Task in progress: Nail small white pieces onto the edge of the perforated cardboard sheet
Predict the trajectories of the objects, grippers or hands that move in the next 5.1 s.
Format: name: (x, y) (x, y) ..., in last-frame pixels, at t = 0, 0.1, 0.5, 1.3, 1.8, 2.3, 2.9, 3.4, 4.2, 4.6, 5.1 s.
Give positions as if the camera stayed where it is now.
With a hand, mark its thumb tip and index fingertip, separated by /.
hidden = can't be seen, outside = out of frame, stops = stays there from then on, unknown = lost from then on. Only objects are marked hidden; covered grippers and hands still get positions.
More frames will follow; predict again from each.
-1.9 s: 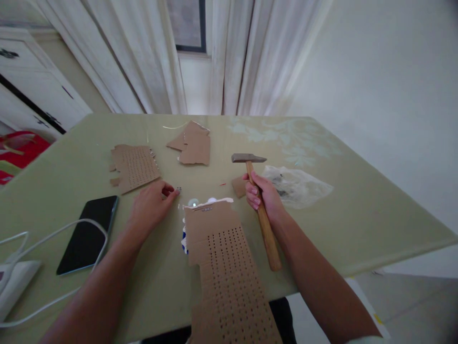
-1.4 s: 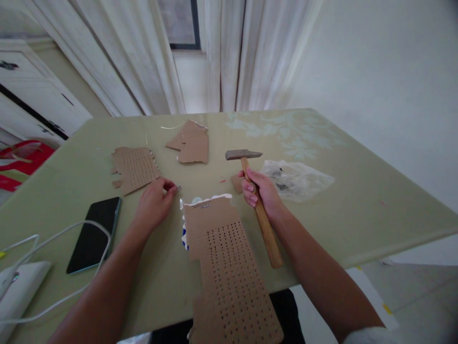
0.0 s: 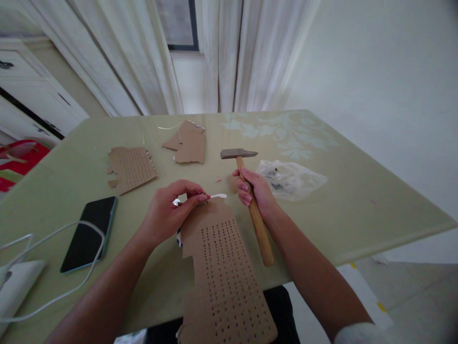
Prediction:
hammer with wooden handle: (250, 195) (250, 195) (248, 193) (246, 201) (254, 194) (246, 206) (254, 201) (249, 195) stops
small metal nail: hidden hidden hidden hidden hidden hidden hidden hidden (177, 176) (209, 188) (210, 199)
left hand: (204, 196)/(203, 197) (204, 196)/(203, 197) (207, 198)/(206, 198) (210, 199)/(212, 200) (212, 200)/(213, 201) (218, 211)/(214, 199) (216, 213)/(211, 185) (175, 185)/(174, 187) (177, 183)/(176, 181) (206, 188)/(204, 188) (207, 197)/(206, 196)
right hand: (239, 164)/(235, 174) (239, 164)/(235, 174) (237, 169)/(232, 178) (229, 200)/(239, 208) (230, 196)/(240, 204) (230, 204)/(238, 210) (228, 186)/(233, 197) (235, 166)/(234, 174) stops

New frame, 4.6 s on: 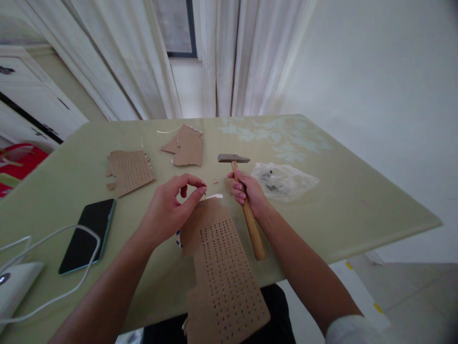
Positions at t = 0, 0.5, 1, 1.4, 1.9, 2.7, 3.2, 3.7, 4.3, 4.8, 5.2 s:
hammer with wooden handle: (244, 197) (243, 198) (242, 198) (240, 195) (249, 207) (256, 209) (258, 209) (257, 209) (245, 208) (249, 198) (251, 196)
small metal nail: (205, 189) (207, 200) (207, 200) (208, 200) (209, 199) (208, 198) (208, 199) (208, 198) (208, 202) stops
left hand: (202, 189)/(201, 190) (204, 198)/(203, 198) (204, 200)/(205, 199) (205, 199)/(207, 199) (205, 199)/(207, 198) (205, 198)/(207, 197) (206, 198)/(208, 197) (205, 198)/(208, 198) (205, 200)/(208, 200) (207, 202)/(210, 202) (212, 207)/(211, 198)
right hand: (232, 167)/(231, 176) (230, 170)/(228, 178) (231, 168)/(228, 177) (229, 175)/(223, 183) (230, 185)/(227, 193) (230, 193)/(234, 204) (231, 194)/(243, 210) (229, 195)/(243, 212) (224, 199)/(240, 211) (228, 195)/(242, 207) (229, 197)/(239, 207)

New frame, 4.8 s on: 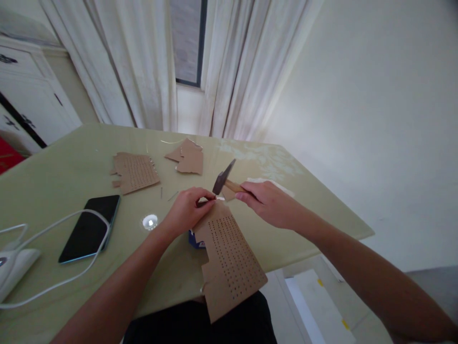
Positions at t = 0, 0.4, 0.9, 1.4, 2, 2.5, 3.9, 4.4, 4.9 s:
hammer with wooden handle: (250, 196) (251, 195) (250, 197) (250, 200) (251, 198) (237, 199) (232, 202) stops
long perforated cardboard sheet: (229, 254) (229, 254) (229, 254) (229, 254) (228, 256) (221, 249) (222, 260) stops
small metal nail: (161, 192) (161, 192) (161, 192) (161, 192) (161, 192) (161, 192) hidden (160, 192) (202, 191)
left hand: (213, 201)/(215, 202) (217, 205)/(215, 199) (220, 211)/(215, 202) (221, 211)/(214, 203) (215, 201)/(213, 204) (211, 192)/(212, 202) (192, 184)/(194, 193) (158, 193)/(155, 197) (201, 187)/(200, 187)
right hand: (236, 192)/(245, 203) (236, 195)/(242, 204) (236, 197)/(246, 206) (233, 199)/(240, 208) (238, 178)/(236, 186) (231, 175)/(227, 181) (224, 179)/(220, 186) stops

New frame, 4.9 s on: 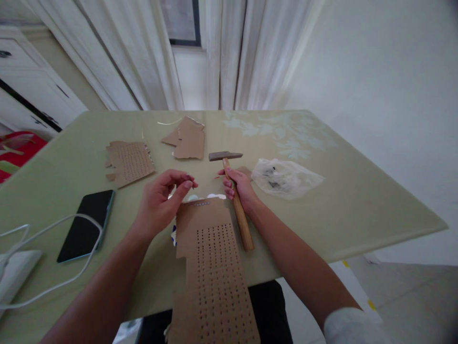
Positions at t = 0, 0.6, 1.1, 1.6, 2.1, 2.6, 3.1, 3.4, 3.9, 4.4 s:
hammer with wooden handle: (234, 192) (234, 193) (234, 193) (235, 192) (267, 193) (269, 195) (257, 201) (275, 200) (254, 204) (247, 187)
small metal nail: (193, 184) (211, 199) (211, 200) (212, 200) (213, 199) (212, 200) (213, 200) (212, 202) hidden hidden
left hand: (190, 181)/(191, 180) (207, 196)/(207, 196) (208, 198)/(209, 197) (209, 199)/(211, 199) (211, 199)/(215, 199) (210, 200)/(217, 201) (209, 201)/(213, 203) (212, 203)/(214, 201) (217, 209)/(215, 198) (191, 177)/(193, 167)
right hand: (224, 165)/(220, 173) (223, 164)/(221, 173) (223, 164)/(220, 173) (224, 164)/(220, 174) (245, 185)/(256, 197) (240, 186)/(253, 201) (240, 194)/(248, 206) (246, 189)/(254, 201) (238, 199)/(243, 208) (233, 155)/(233, 164)

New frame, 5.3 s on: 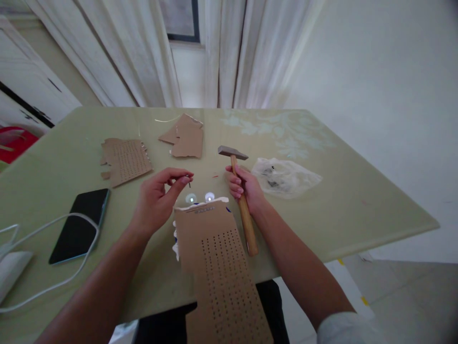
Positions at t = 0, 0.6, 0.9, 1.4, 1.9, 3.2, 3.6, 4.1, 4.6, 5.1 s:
hammer with wooden handle: (240, 192) (239, 191) (238, 192) (239, 192) (238, 193) (286, 215) (292, 260) (292, 300) (279, 288) (293, 238)
long perforated cardboard sheet: (223, 276) (232, 280) (235, 284) (235, 284) (235, 284) (235, 284) (235, 284) (238, 297) (227, 283) (226, 290)
small metal nail: (190, 183) (210, 198) (217, 207) (215, 206) (216, 208) (213, 215) (214, 214) (213, 212) (210, 206) (212, 205)
left hand: (185, 178)/(187, 175) (202, 195)/(203, 195) (212, 202)/(211, 202) (210, 202)/(211, 202) (212, 206)/(214, 206) (216, 208)/(221, 211) (217, 207)/(221, 209) (216, 206)/(219, 208) (211, 200)/(215, 200) (213, 199)/(218, 201)
right hand: (231, 163)/(229, 168) (231, 161)/(229, 167) (231, 162)/(228, 168) (231, 163)/(228, 168) (231, 165)/(227, 169) (253, 203)/(262, 217) (257, 228)/(273, 239) (251, 287)/(275, 261) (246, 268)/(269, 250) (265, 215)/(273, 232)

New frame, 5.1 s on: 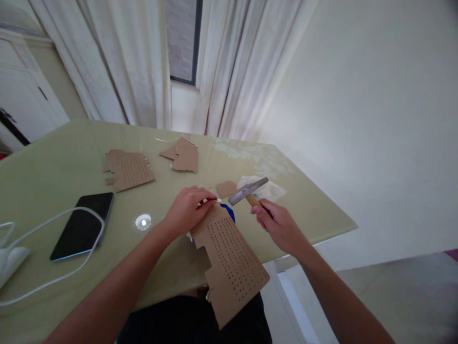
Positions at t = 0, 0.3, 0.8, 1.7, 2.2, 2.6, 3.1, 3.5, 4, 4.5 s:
hammer with wooden handle: (270, 219) (255, 201) (252, 201) (261, 240) (260, 198) (253, 192) (242, 200) (239, 206) (247, 197) (237, 199)
long perforated cardboard sheet: (228, 257) (228, 257) (229, 261) (230, 248) (230, 247) (231, 247) (227, 251) (230, 249) (229, 248) (225, 241)
right hand: (253, 205)/(258, 219) (242, 193)/(249, 204) (237, 196)/(244, 205) (235, 237)/(248, 230) (243, 191)/(249, 204) (233, 185)/(239, 195) (229, 193)/(235, 202) (228, 200)/(233, 208) (232, 186)/(235, 198) (225, 179)/(221, 183)

